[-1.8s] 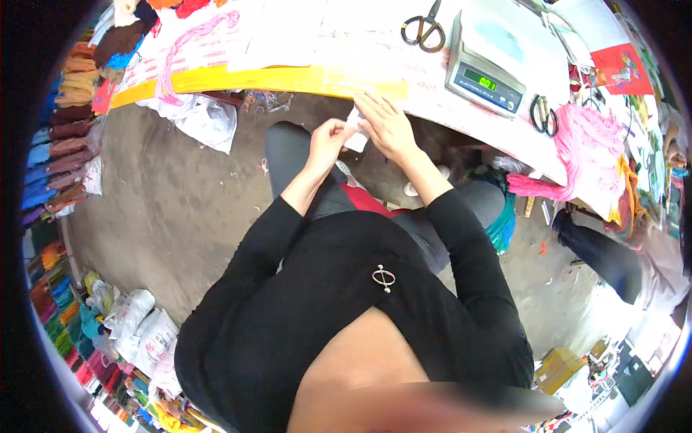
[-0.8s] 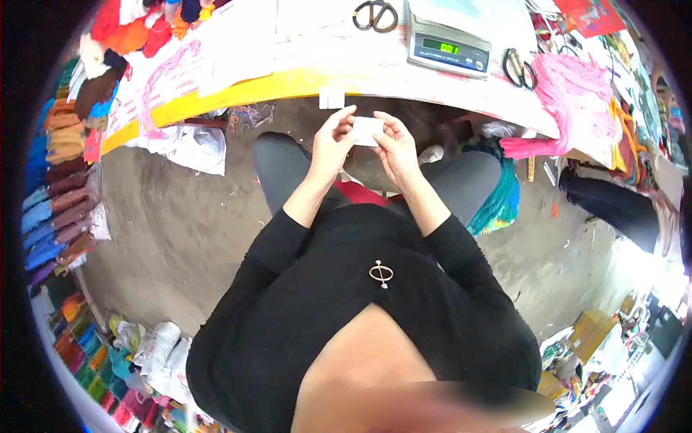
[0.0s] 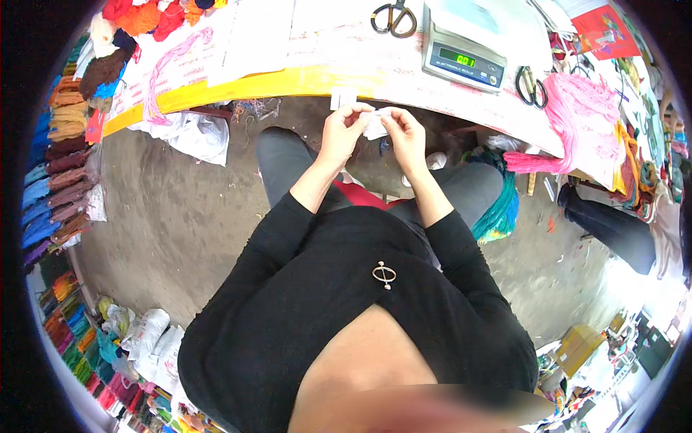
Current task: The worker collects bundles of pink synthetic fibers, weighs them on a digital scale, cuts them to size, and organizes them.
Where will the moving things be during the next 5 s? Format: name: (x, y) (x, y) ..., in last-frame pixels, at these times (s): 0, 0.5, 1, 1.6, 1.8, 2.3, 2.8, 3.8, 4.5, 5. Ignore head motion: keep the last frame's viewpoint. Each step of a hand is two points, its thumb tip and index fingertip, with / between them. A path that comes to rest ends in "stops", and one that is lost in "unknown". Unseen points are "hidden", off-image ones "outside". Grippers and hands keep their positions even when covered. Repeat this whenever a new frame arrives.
white label sheet: (375, 124) (375, 119) (373, 111) (372, 117) (372, 115) (354, 137) (355, 120) (364, 45) (399, 105) (401, 113)
left hand: (369, 118)/(371, 110) (366, 112)/(366, 107) (364, 104)/(369, 107) (370, 109)/(372, 116) (370, 127)/(371, 126) (349, 147)/(353, 142) (351, 127)/(352, 119) (339, 40)/(343, 40) (383, 96)/(384, 90) (370, 106)/(374, 99)
right hand: (383, 120)/(383, 112) (387, 112)/(385, 111) (383, 99)/(381, 107) (375, 117)/(376, 91) (374, 125)/(376, 91) (383, 119)/(375, 92) (361, 91)/(355, 89) (386, 68)/(378, 66) (393, 118)/(398, 101) (425, 125)/(421, 117)

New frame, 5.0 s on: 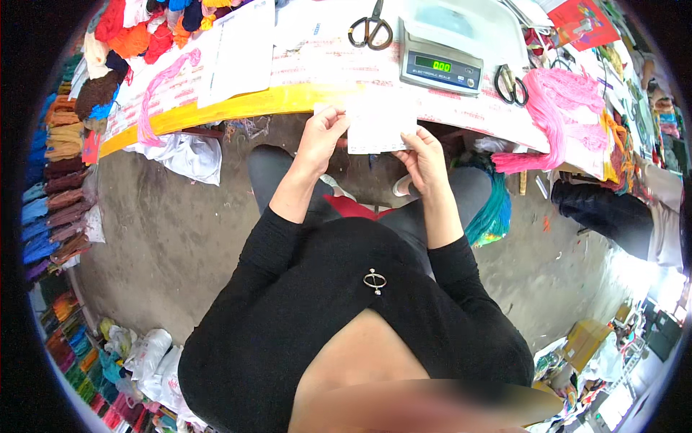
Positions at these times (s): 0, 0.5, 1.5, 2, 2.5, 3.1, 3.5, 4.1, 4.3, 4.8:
white label sheet: (382, 123) (394, 127) (391, 151) (336, 158) (287, 151) (289, 153) (291, 153) (301, 152) (316, 150) (399, 132)
left hand: (350, 118)/(354, 111) (362, 136)/(360, 108) (374, 160)/(376, 140) (316, 155)/(317, 150) (265, 152)/(267, 152) (267, 152)/(267, 149) (267, 149)/(268, 154) (280, 147)/(282, 146) (294, 142)/(294, 147) (380, 127)/(384, 129)
right hand: (406, 133)/(401, 125) (414, 149)/(432, 116) (412, 166)/(418, 142) (362, 155)/(361, 148) (307, 143)/(307, 139) (310, 141)/(309, 142) (311, 139)/(311, 145) (315, 147)/(317, 149) (331, 145)/(330, 147) (417, 131)/(415, 136)

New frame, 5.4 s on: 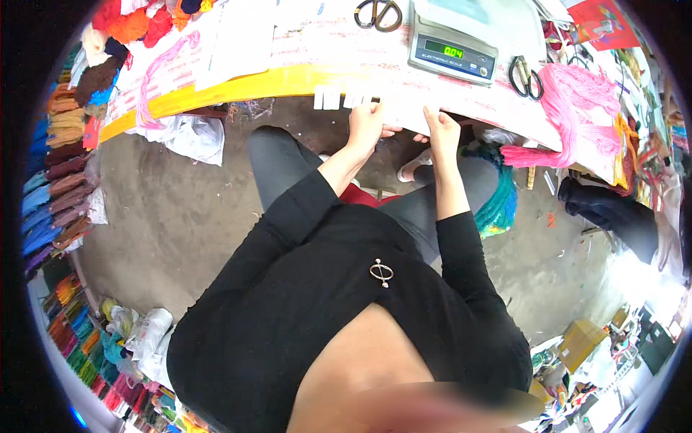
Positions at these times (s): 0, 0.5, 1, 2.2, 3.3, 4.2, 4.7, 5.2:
white label sheet: (405, 115) (409, 118) (411, 115) (412, 118) (401, 131) (306, 146) (291, 147) (278, 129)
left hand: (386, 101)/(394, 110) (392, 107)/(394, 111) (392, 101)/(396, 99) (386, 97)/(380, 79) (384, 139)/(370, 106) (316, 166)/(309, 146) (270, 150)/(265, 135) (255, 130)/(255, 129)
right hand: (427, 109)/(421, 117) (429, 115)/(425, 114) (431, 107)/(427, 110) (433, 105)/(425, 119) (402, 137)/(391, 93) (315, 155)/(313, 126) (310, 142)/(309, 122) (296, 118)/(296, 115)

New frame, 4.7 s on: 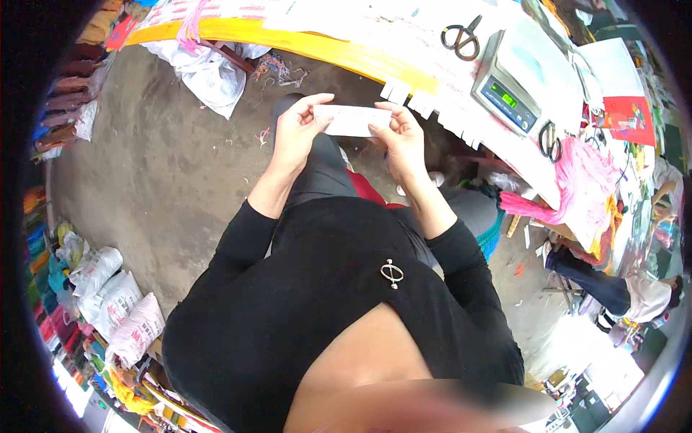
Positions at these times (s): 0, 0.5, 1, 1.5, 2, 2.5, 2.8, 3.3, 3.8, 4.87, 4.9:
white label sheet: (353, 120) (340, 98) (339, 99) (350, 103) (352, 93) (351, 93) (350, 94) (350, 77) stops
left hand: (331, 114)/(330, 98) (318, 90)/(317, 89) (314, 84)/(316, 83) (345, 93)/(348, 81) (332, 85)/(332, 74) (329, 83)/(328, 78) (329, 81)/(328, 71) (331, 64)/(332, 63) (331, 61)/(330, 69) (329, 64)/(322, 75) (329, 64)/(322, 75)
right hand: (373, 123)/(377, 105) (363, 96)/(363, 94) (363, 97)/(363, 93) (362, 96)/(364, 101) (376, 93)/(378, 97) (374, 92)/(373, 95) (373, 96)/(368, 98) (377, 78)/(368, 83) (376, 80)/(364, 87) stops

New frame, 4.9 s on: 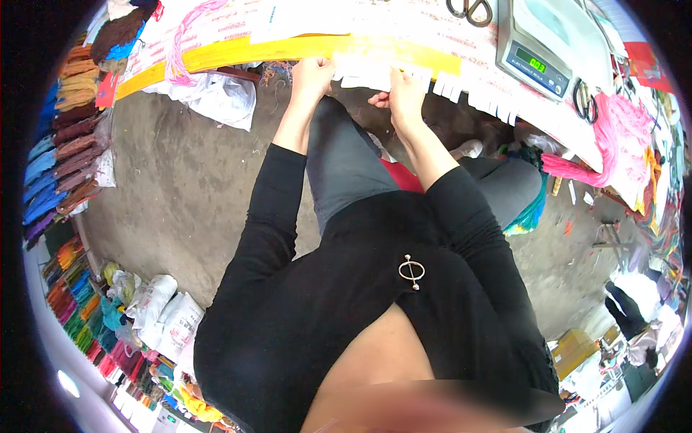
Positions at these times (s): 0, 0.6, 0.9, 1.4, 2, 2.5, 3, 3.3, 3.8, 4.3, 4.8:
white label sheet: (363, 71) (362, 75) (352, 78) (343, 76) (356, 95) (330, 105) outside outside outside stops
thin pink fiber bundle: (184, 25) (184, 25) (184, 25) (184, 25) (184, 25) (184, 25) (184, 25) (184, 25) (184, 25) (184, 25) outside
left hand: (335, 62)/(331, 75) (340, 57)/(336, 72) (334, 61)/(341, 68) (338, 75)/(347, 74) (344, 102)/(352, 98) (304, 123)/(311, 119) (325, 50)/(338, 38) (321, 61)/(334, 52) (303, 81)/(313, 72) (260, 32)/(259, 26) outside
right hand: (396, 66)/(382, 78) (377, 58)/(378, 53) (351, 82)/(339, 48) (346, 88)/(339, 48) (347, 92)/(337, 49) (362, 51)/(352, 25) outside outside (411, 39)/(406, 17) (404, 185)/(406, 178) (411, 208)/(411, 209)

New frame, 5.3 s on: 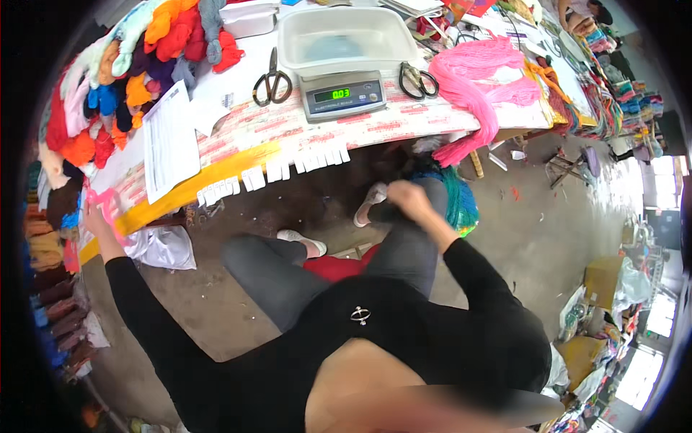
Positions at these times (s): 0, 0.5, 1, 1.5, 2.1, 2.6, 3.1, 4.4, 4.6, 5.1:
thin pink fiber bundle: (105, 206) (109, 165) (84, 233) (125, 242) (418, 268) hidden hidden (460, 197) stops
thick pink fiber bundle: (474, 103) (495, 112) (470, 98) (500, 114) (576, 219) (466, 279) (457, 284) (493, 304) (413, 294) (262, 324)
left hand: (94, 201)/(89, 199) (79, 158)/(76, 145) (46, 208)/(42, 205) unknown
right hand: (392, 197)/(389, 192) (472, 104)/(485, 89) (476, 90)/(476, 89) (543, 94)/(532, 94) (599, 215)/(591, 183) (515, 232)/(483, 210) (490, 242)/(461, 237) (492, 309)/(467, 278) (385, 325)/(360, 319) (304, 365)/(296, 367)

